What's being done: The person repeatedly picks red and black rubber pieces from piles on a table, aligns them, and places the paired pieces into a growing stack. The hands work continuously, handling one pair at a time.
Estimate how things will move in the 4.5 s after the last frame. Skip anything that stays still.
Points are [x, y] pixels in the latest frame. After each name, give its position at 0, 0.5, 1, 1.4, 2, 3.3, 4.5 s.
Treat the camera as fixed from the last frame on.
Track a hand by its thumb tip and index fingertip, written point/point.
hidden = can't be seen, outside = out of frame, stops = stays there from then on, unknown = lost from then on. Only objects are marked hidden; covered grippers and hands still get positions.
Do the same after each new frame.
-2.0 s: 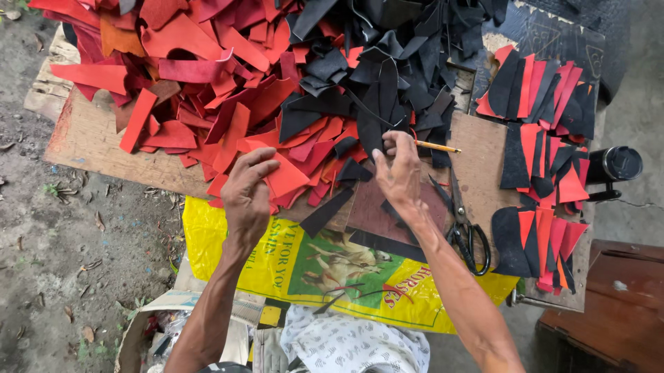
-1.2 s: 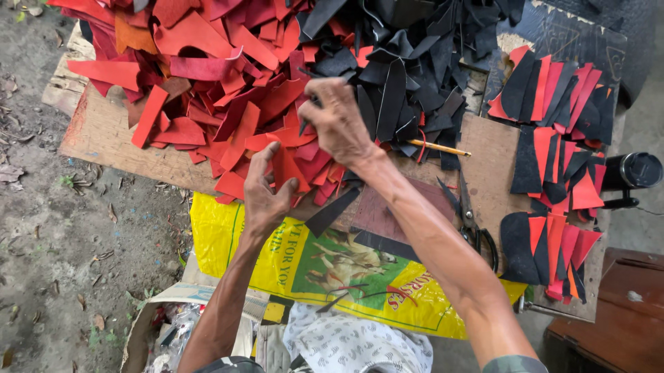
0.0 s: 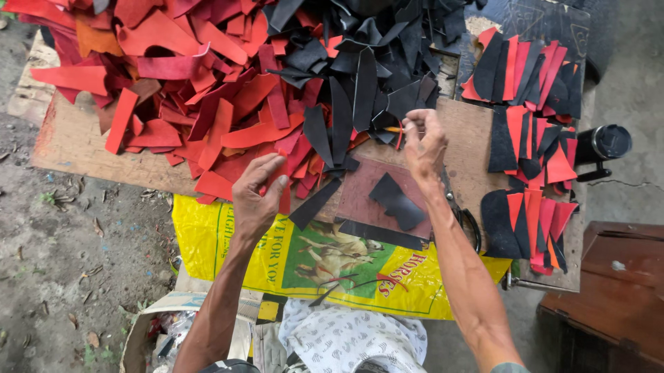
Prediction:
red wedge-shaped rubber piece: [281, 194] [349, 220] [355, 214] [375, 223] [389, 224] [390, 212] [392, 209]
black rubber piece with rounded corner: [396, 202] [396, 202] [409, 208] [407, 226] [408, 225] [407, 221] [406, 219]
broad angular black rubber scrap: [405, 99] [417, 117] stops
left hand: [284, 180]/[283, 157] [348, 214]/[354, 188] [353, 215]/[360, 184] [369, 223]/[383, 194] [388, 226]/[399, 193] [381, 230]/[391, 199] [381, 237]/[399, 191]
right hand: [413, 124]/[410, 117] [419, 138]/[420, 124] [429, 228]/[438, 218] [407, 212]/[409, 197] [396, 254]/[408, 218] [397, 249]/[405, 227] [403, 243]/[405, 230]

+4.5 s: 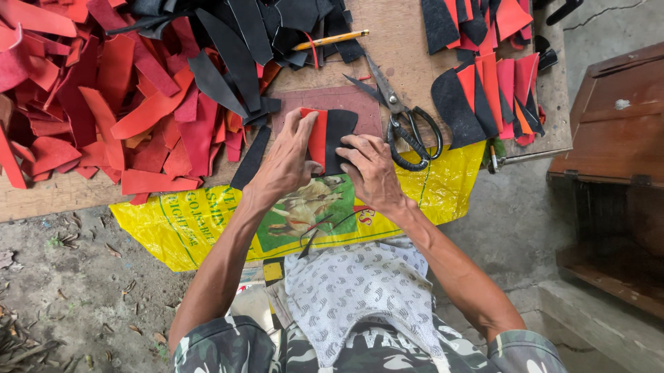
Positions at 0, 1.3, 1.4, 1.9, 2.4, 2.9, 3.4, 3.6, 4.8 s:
red wedge-shaped rubber piece: [316, 136] [312, 138] [314, 137] [312, 139] [309, 139] [308, 141] stops
left hand: [319, 170]/[315, 111] [311, 160]/[308, 114] [309, 145]/[311, 118] [310, 156]/[306, 109] [312, 173]/[310, 120] [306, 164]/[308, 128] [309, 164]/[306, 121] [313, 161]/[307, 116] [289, 143]/[284, 123]
right hand: [344, 167]/[340, 153] [326, 173]/[326, 142] [326, 174]/[327, 142] [324, 174]/[327, 139] [330, 171]/[329, 148] [326, 168]/[328, 147] [320, 180]/[326, 143] [320, 181]/[325, 144] [320, 183]/[315, 152]

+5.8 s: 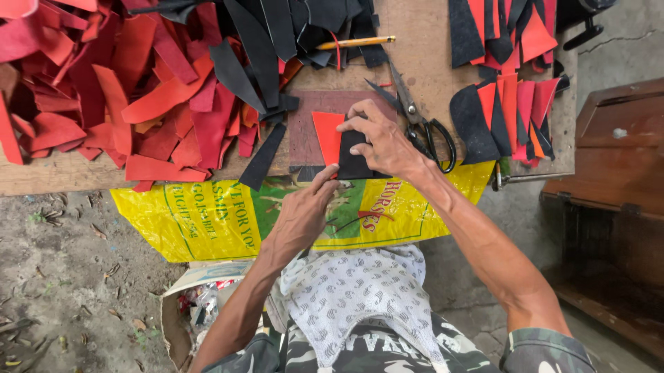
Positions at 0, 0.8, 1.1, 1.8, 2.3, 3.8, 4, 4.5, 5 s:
red wedge-shaped rubber piece: [328, 136] [317, 116] [293, 108] [361, 126] [367, 133] [360, 136] stops
black rubber piece with rounded corner: [355, 151] [358, 138] [349, 157] [353, 159] [350, 160] stops
left hand: [323, 202]/[336, 185] [313, 134]/[302, 122] [284, 130]/[282, 118] [333, 129]/[346, 119] [340, 131]/[357, 126] [325, 132]/[341, 127] [324, 132]/[342, 128] [325, 133]/[342, 128] [324, 130]/[342, 120]
right hand: [357, 154]/[342, 130] [377, 126]/[381, 117] [372, 154]/[376, 139] [372, 187]/[360, 162] [373, 188]/[361, 169] [368, 189]/[349, 157] stops

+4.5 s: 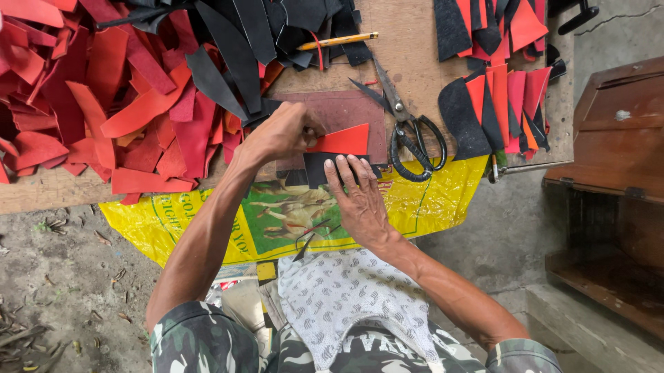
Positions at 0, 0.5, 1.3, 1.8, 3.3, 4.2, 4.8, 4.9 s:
red wedge-shaped rubber piece: [342, 141] [342, 139] [343, 143] [339, 143] [344, 143] [302, 136] [318, 149] [320, 150]
black rubber piece with rounded corner: [328, 169] [328, 169] [328, 172] [326, 171] [337, 173] [350, 179] [351, 158] [351, 158]
left hand: [305, 139]/[323, 133] [304, 137]/[322, 125] [300, 143]/[315, 141] [282, 143]/[300, 131] [326, 153]/[324, 139] [304, 162]/[284, 120] [323, 187]/[315, 141] [327, 186]/[317, 140]
right hand: [348, 195]/[330, 164] [349, 196]/[329, 164] [348, 196]/[328, 164] [348, 196]/[326, 165] [350, 189]/[349, 171] [362, 161]/[357, 140] [349, 142]/[347, 115] [348, 142]/[347, 116]

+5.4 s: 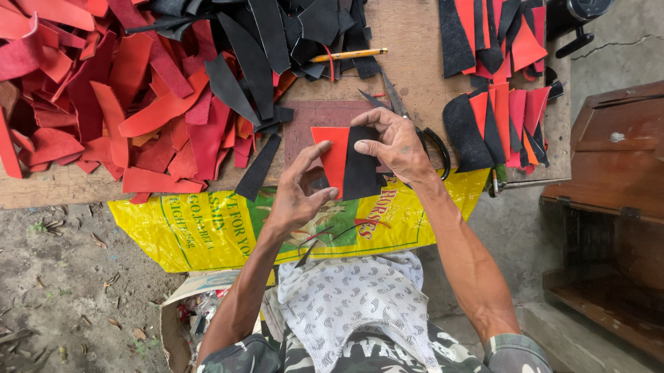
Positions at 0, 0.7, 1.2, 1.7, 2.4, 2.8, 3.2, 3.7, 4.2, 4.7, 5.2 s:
red wedge-shaped rubber piece: [332, 154] [332, 153] [325, 146] [330, 130] [367, 102] outside outside outside outside stops
black rubber piece with rounded corner: [361, 164] [361, 162] [364, 160] [349, 155] [383, 123] outside outside outside outside stops
left hand: [339, 195]/[330, 143] [339, 191]/[327, 140] [322, 170]/[327, 141] [338, 161]/[339, 137] [364, 127]/[360, 123] [366, 130]/[362, 112] [355, 143]/[352, 132] [354, 151]/[345, 155] [356, 140]/[338, 159] [363, 126]/[342, 140] [358, 115]/[339, 131]
right hand: [356, 147]/[356, 124] [355, 145]/[355, 123] [357, 143]/[364, 115] [366, 143]/[366, 126] [383, 135]/[386, 118] [480, 16]/[481, 12] outside outside outside outside outside

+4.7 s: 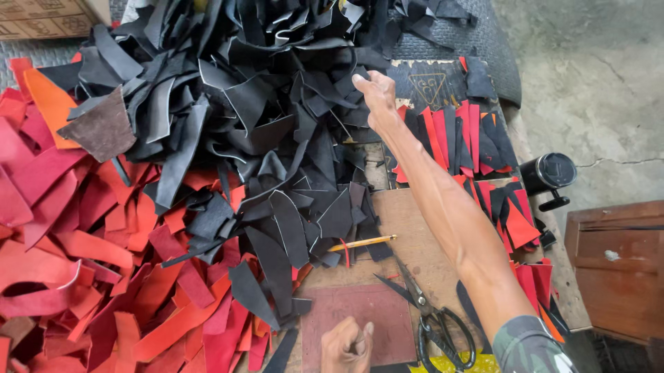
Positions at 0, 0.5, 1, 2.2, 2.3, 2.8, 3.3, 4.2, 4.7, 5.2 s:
narrow black rubber strip: [359, 85] [239, 113] [286, 234] [349, 328] [349, 328] [347, 333] [344, 335] [349, 337] [349, 331] [352, 330]
tapered crimson rubber strip: hidden hidden hidden hidden hidden hidden hidden hidden outside [330, 320]
left hand: [368, 324]/[350, 344] [362, 318]/[346, 337] [327, 340]/[317, 356] [349, 335]/[341, 332] [348, 336]/[340, 332] [304, 344]/[298, 341] [217, 354]/[203, 352] [126, 330]/[100, 329] outside [322, 324]/[323, 306]
right hand: [352, 76]/[352, 75] [246, 77]/[250, 61] [325, 238]/[325, 234] [367, 361]/[365, 350] [366, 363]/[364, 351] [362, 362]/[352, 343] [360, 364]/[351, 342] [362, 364]/[354, 343] stops

